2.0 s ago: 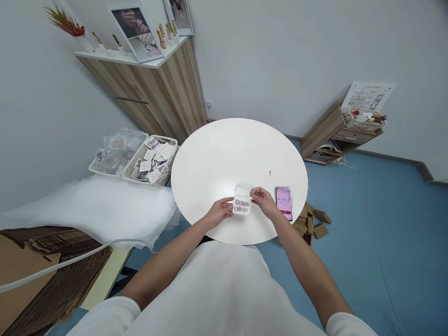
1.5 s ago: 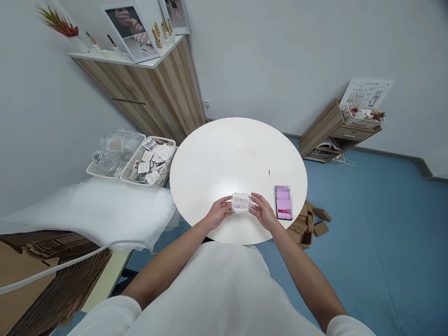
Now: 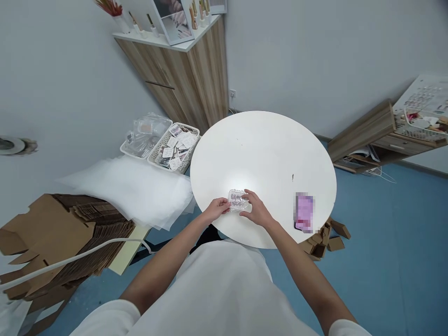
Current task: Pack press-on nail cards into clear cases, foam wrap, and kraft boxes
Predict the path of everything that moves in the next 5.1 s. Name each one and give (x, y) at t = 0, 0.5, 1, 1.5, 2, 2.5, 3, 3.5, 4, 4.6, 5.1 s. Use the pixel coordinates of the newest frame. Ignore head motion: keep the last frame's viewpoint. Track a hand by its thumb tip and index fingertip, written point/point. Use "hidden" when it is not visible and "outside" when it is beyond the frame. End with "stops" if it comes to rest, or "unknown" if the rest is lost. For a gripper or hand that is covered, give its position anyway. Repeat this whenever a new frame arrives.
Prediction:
clear plastic nail case: (239, 201) (210, 177) (203, 163) stops
white foam wrap sheet: (143, 189) (143, 189) (143, 189) (143, 189) (143, 189) (143, 189) (143, 189) (143, 189) (142, 185) (149, 180) (184, 177)
left hand: (232, 203)/(231, 206) (200, 178)/(203, 176) (198, 166)/(198, 162) (199, 168)/(198, 161) (200, 172)/(197, 162) (196, 181)/(192, 171) (166, 203)/(162, 197) (163, 204)/(154, 193) (154, 195)/(148, 190) (150, 189)/(140, 191) (184, 181)/(180, 171)
right hand: (241, 214)/(241, 198) (211, 186)/(213, 174) (204, 170)/(206, 160) (202, 171)/(210, 160) (201, 174)/(210, 161) (207, 183)/(214, 166) (189, 194)/(187, 190) (165, 189)/(171, 183) (152, 182)/(156, 177) (161, 164)/(163, 166) (210, 190)/(214, 179)

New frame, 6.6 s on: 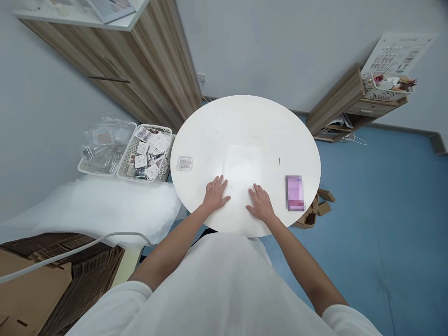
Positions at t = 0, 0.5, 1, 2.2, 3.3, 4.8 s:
clear plastic nail case: (185, 163) (185, 163) (185, 163) (215, 174) (239, 201) (240, 199)
right hand: (249, 205)/(250, 190) (248, 208)/(252, 193) (217, 181)/(218, 174) (223, 180)/(222, 176) (250, 212)/(248, 206) (256, 206)/(257, 210)

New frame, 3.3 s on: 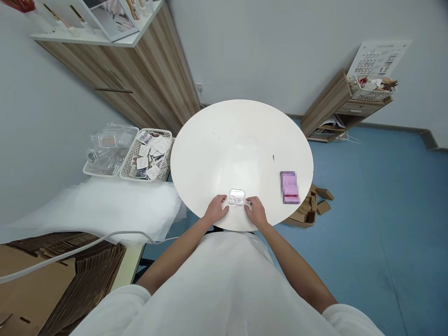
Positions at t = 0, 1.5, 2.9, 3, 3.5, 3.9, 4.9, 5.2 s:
white foam wrap sheet: (239, 182) (239, 181) (239, 190) (239, 189) (237, 185) (237, 186) (236, 192) (236, 189)
left hand: (226, 207)/(228, 198) (223, 197)/(223, 195) (231, 217)/(233, 212) (232, 211)/(233, 208) (232, 196)/(233, 195) (226, 193)/(223, 190) (230, 210)/(234, 203) (230, 197)/(231, 192)
right hand: (247, 206)/(245, 201) (253, 201)/(254, 205) (242, 218)/(240, 208) (243, 213)/(241, 205) (245, 194)/(246, 196) (246, 189)/(247, 187) (240, 210)/(241, 205) (243, 195)/(242, 196)

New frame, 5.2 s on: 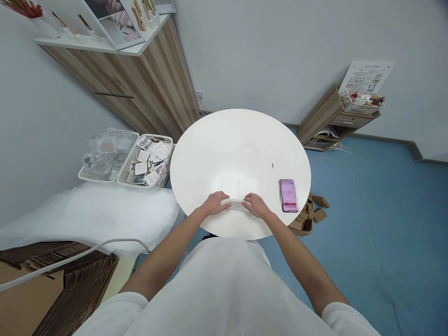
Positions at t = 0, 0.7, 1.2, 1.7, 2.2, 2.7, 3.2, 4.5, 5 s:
white foam wrap sheet: (237, 197) (235, 195) (237, 194) (237, 195) (234, 194) (234, 195) (234, 194) (227, 196) (230, 193)
left hand: (231, 205)/(231, 200) (224, 192)/(217, 186) (236, 214)/(240, 200) (237, 218)/(241, 202) (237, 218)/(240, 203) (234, 221)/(239, 210) (232, 219)/(238, 210) (220, 206)/(218, 208) (232, 206)/(232, 204)
right hand: (243, 203)/(242, 204) (251, 195)/(252, 191) (250, 202)/(260, 196) (251, 198)/(253, 200) (243, 197)/(243, 199) (245, 203)/(243, 196) (239, 209)/(240, 196) (236, 209)/(233, 196) (234, 209)/(231, 195)

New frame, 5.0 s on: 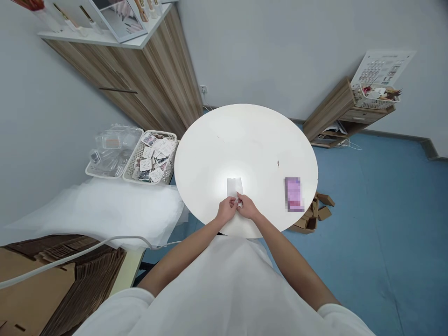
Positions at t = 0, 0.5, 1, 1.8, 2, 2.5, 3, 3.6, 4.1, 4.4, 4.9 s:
white foam wrap sheet: (234, 191) (234, 192) (235, 192) (235, 206) (236, 201) (236, 195) (236, 194) (235, 194) (225, 190) (198, 175) (186, 165)
left hand: (236, 204)/(237, 202) (233, 208)/(238, 200) (236, 207)/(239, 199) (232, 222)/(238, 207) (231, 212)/(236, 207) (230, 197)/(227, 192) (228, 197)/(225, 192) (228, 198)/(229, 195) (219, 196)/(217, 190) (192, 181)/(191, 176) (181, 173)/(180, 167)
right hand: (239, 207)/(236, 193) (240, 198)/(239, 195) (239, 212)/(235, 200) (240, 225)/(234, 210) (240, 213)/(238, 209) (240, 195)/(242, 188) (243, 197)/(245, 190) (242, 201)/(242, 195) (231, 196)/(232, 191) (204, 181)/(206, 177) (190, 172)/(193, 167)

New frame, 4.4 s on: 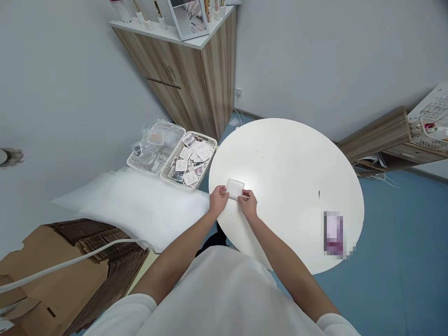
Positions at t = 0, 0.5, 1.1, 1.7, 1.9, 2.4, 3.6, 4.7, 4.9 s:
white foam wrap sheet: (234, 189) (222, 174) stops
flat kraft box blank: (49, 280) (49, 280) (49, 280) (49, 280) (49, 280) (49, 280) (94, 252) (125, 228) (123, 229)
left hand: (228, 194)/(226, 187) (217, 181)/(215, 175) (217, 182)/(215, 173) (218, 197)/(218, 190) (222, 208)/(222, 202) (214, 236)/(211, 227) (76, 298)/(62, 294) (50, 305)/(53, 294) (40, 308)/(48, 294)
right hand: (241, 197)/(242, 192) (226, 183)/(229, 178) (223, 184)/(230, 176) (232, 203)/(235, 196) (232, 213)/(232, 208) (230, 226)/(229, 217) (90, 263)/(88, 257) (111, 246)/(114, 226) (89, 239)/(100, 229)

